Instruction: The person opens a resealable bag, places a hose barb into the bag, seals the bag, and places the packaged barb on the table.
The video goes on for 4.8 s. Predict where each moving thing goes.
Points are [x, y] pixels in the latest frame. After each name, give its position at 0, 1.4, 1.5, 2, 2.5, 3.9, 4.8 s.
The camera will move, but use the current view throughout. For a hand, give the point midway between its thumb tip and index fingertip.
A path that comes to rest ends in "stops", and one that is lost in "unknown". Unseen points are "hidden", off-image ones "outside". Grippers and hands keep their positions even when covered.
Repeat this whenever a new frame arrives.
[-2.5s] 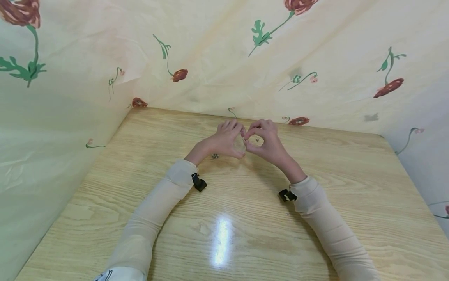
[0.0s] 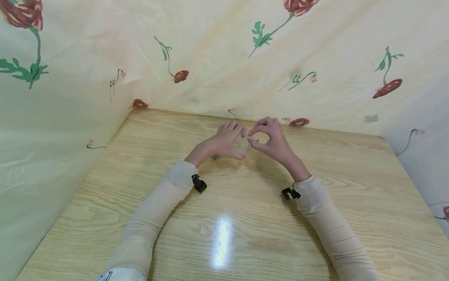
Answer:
right hand: [257, 139] [268, 139] [268, 140] [267, 141] [267, 141] [268, 145] [269, 149]

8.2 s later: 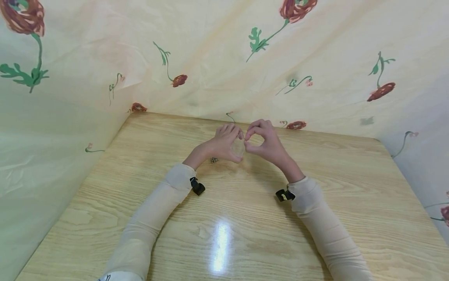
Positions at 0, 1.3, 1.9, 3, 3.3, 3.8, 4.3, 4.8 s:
left hand: [249, 149] [249, 149] [250, 148] [249, 145] [249, 144] [247, 144] [247, 143] [242, 138]
right hand: [253, 143] [249, 144] [249, 145] [254, 142] [253, 146] [250, 151] [250, 150] [256, 142]

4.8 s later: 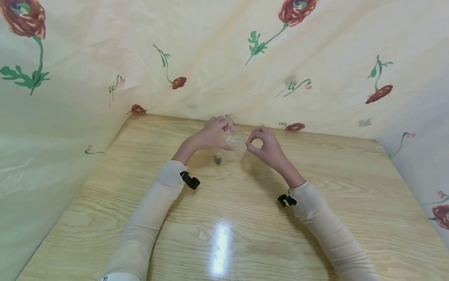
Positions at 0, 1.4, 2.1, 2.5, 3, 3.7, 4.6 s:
clear resealable plastic bag: [230, 147] [239, 145] [237, 146] [237, 149] stops
left hand: [241, 140] [234, 127] [241, 132] [249, 137] stops
right hand: [256, 144] [263, 134] [261, 135] [258, 138] stops

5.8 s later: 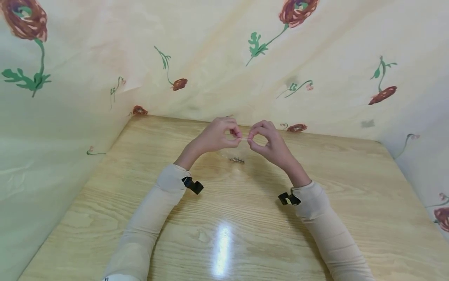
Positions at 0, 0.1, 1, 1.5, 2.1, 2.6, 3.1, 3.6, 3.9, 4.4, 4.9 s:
clear resealable plastic bag: [236, 151] [236, 151] [236, 151] [238, 151] [238, 150] [239, 149] [241, 148] [241, 147] [242, 145] [243, 143] [243, 141]
left hand: [247, 139] [247, 139] [245, 139] [243, 136] [240, 135] [236, 134] [234, 132] [233, 132] [235, 130] [238, 126] [239, 125]
right hand: [256, 141] [256, 141] [259, 142] [261, 139] [262, 138] [265, 137] [267, 136] [268, 136] [269, 134] [270, 130] [269, 130]

